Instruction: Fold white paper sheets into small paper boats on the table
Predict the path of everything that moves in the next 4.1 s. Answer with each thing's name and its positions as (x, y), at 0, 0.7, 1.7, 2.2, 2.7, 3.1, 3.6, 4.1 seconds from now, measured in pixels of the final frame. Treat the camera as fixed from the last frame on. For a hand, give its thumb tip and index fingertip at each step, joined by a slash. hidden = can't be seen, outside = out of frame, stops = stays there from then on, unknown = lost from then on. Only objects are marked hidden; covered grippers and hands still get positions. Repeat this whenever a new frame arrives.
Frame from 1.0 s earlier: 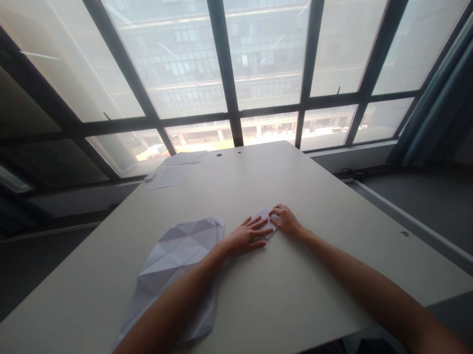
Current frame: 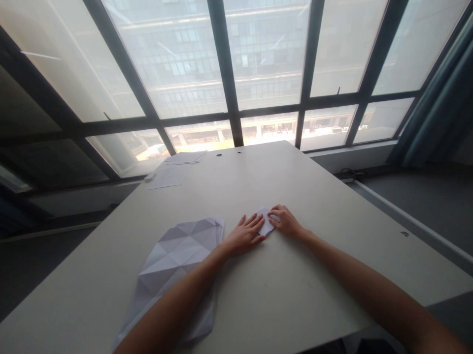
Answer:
left hand: (265, 238)/(267, 219) (265, 239)/(270, 224) (264, 241)/(272, 229) (265, 240)/(269, 221) (265, 236)/(270, 223) (266, 240)/(272, 225) (266, 239)/(270, 221) (265, 246)/(273, 231)

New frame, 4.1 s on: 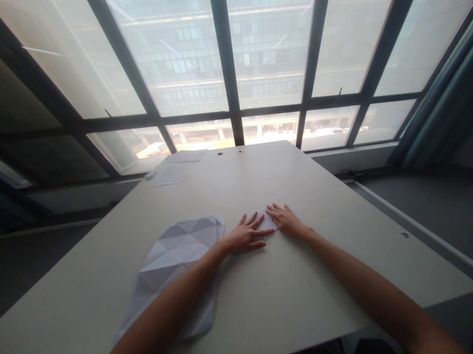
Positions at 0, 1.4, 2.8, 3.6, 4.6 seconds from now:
left hand: (265, 245)/(273, 230) (263, 233)/(260, 215) (258, 223)/(260, 219) (251, 218)/(253, 209) (265, 232)/(266, 213)
right hand: (272, 217)/(265, 210) (274, 215)/(269, 210) (275, 214)/(270, 213) (273, 214)/(272, 215) (260, 231)/(260, 212)

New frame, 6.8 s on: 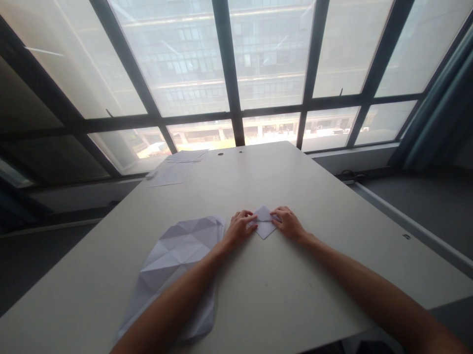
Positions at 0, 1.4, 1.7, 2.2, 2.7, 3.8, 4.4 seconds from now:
small folded white paper: (265, 221) (264, 220) (261, 217) (261, 215) (264, 221) (260, 216) (269, 206)
left hand: (256, 226)/(259, 217) (256, 222)/(256, 210) (255, 217)/(255, 211) (255, 215)/(254, 212) (264, 225)/(263, 223) (260, 215)/(260, 222) (260, 216)/(263, 226)
right hand: (273, 219)/(269, 215) (273, 211)/(272, 210) (268, 219)/(266, 210) (270, 216)/(268, 214) (268, 221)/(269, 224) (268, 218)/(270, 229) (276, 207)/(278, 216)

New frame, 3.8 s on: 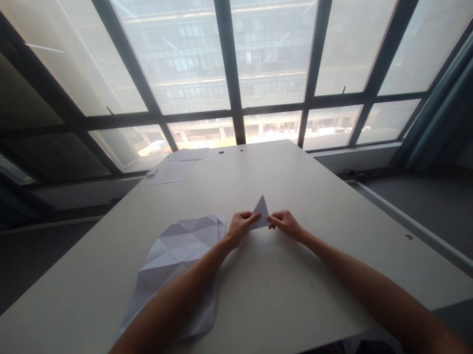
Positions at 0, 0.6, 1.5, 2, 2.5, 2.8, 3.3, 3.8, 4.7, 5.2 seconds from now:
small folded white paper: (260, 214) (270, 204) (258, 226) (258, 226) (261, 228) (261, 230) (261, 227) (262, 225) (261, 231) (262, 221)
right hand: (268, 217)/(271, 228) (277, 205)/(279, 215) (267, 221)/(274, 228) (266, 222)/(274, 229) (268, 221)/(275, 229) (267, 223)/(275, 230) (268, 221)/(275, 229) (269, 218)/(275, 227) (268, 224)/(276, 231) (270, 217)/(275, 227)

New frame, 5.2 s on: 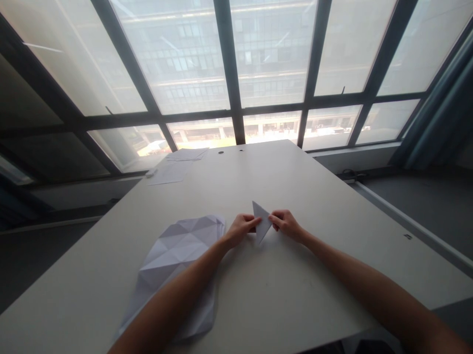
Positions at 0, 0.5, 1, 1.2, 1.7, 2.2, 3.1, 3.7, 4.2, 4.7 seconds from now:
left hand: (262, 219)/(263, 225) (258, 215)/(266, 215) (264, 219)/(266, 212) (265, 220)/(265, 215) (265, 222)/(263, 218) (267, 223)/(265, 219) (264, 220)/(261, 208) (255, 219)/(261, 209) (262, 220)/(255, 201) (266, 226)/(263, 225)
right hand: (269, 217)/(275, 227) (272, 211)/(275, 222) (266, 220)/(267, 218) (267, 218)/(268, 220) (266, 217)/(267, 222) (265, 220)/(267, 222) (268, 219)/(268, 219) (272, 215)/(265, 211) (267, 217)/(264, 211) (266, 219)/(269, 220)

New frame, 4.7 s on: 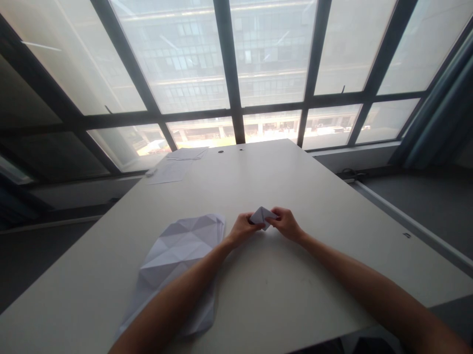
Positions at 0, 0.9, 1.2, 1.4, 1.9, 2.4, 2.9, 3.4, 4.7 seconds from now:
small folded white paper: (262, 216) (266, 226) (264, 224) (264, 228) stops
left hand: (266, 225)/(263, 224) (269, 235)/(263, 234) (268, 229)/(261, 232) (267, 223)/(260, 232) (261, 214)/(261, 223) (264, 219)/(261, 227) (264, 220)/(259, 228) (263, 218)/(261, 227) (261, 216)/(261, 226)
right hand: (266, 218)/(269, 219) (270, 213)/(276, 223) (266, 217)/(271, 225) (265, 220)/(270, 228) (265, 226)/(271, 232) (264, 226)/(269, 231) (265, 221)/(274, 229) stops

